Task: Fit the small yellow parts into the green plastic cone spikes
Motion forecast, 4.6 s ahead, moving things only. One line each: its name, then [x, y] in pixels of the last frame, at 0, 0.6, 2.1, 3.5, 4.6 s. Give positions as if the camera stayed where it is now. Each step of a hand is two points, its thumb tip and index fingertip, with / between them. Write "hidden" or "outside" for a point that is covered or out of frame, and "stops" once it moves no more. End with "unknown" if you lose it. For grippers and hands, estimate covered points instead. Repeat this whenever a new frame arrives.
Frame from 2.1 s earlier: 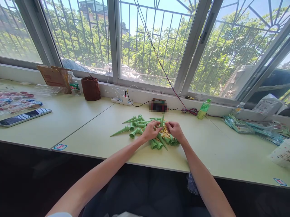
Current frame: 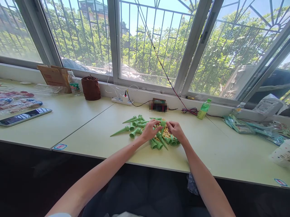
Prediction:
left hand: [163, 127]/[162, 123] [163, 127]/[163, 122] [163, 124]/[164, 132] [165, 131]/[163, 129] [162, 125]/[161, 127]

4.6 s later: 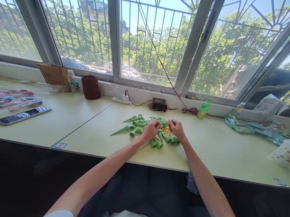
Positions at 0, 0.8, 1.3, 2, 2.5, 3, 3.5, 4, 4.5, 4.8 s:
left hand: [162, 125]/[161, 127] [165, 127]/[161, 131] [165, 129]/[161, 128] [164, 129]/[163, 125] [163, 129]/[163, 124] [163, 129]/[163, 124] [162, 124]/[161, 128] [163, 124]/[159, 133] [165, 128]/[163, 127] [165, 129]/[163, 125]

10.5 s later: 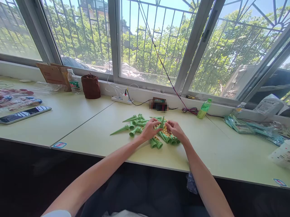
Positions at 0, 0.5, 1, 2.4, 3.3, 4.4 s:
left hand: [163, 129]/[162, 124] [163, 129]/[163, 124] [162, 129]/[164, 124] [163, 125]/[158, 132] [164, 128]/[163, 125] [164, 129]/[165, 123]

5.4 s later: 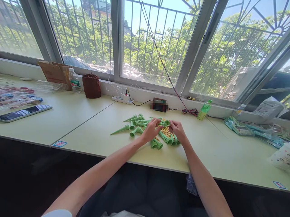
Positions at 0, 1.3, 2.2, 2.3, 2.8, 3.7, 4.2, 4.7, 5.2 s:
left hand: [163, 126]/[162, 123] [166, 131]/[163, 128] [165, 131]/[165, 126] [164, 131]/[165, 126] [164, 129]/[165, 124] [164, 125]/[160, 134] [165, 127]/[160, 130] [164, 130]/[163, 126] [165, 130]/[165, 124]

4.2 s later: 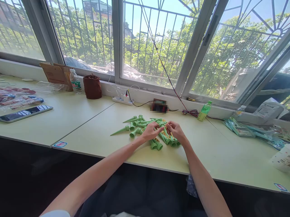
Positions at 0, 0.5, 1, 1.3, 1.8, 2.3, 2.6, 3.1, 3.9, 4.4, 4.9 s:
left hand: [165, 128]/[160, 131] [165, 131]/[163, 127] [165, 131]/[165, 125] [166, 131]/[166, 125] [163, 130]/[167, 125] [163, 124]/[161, 134] [164, 126]/[159, 133] [165, 131]/[162, 132] [163, 129]/[165, 125] [164, 126]/[161, 134] [164, 128]/[159, 133]

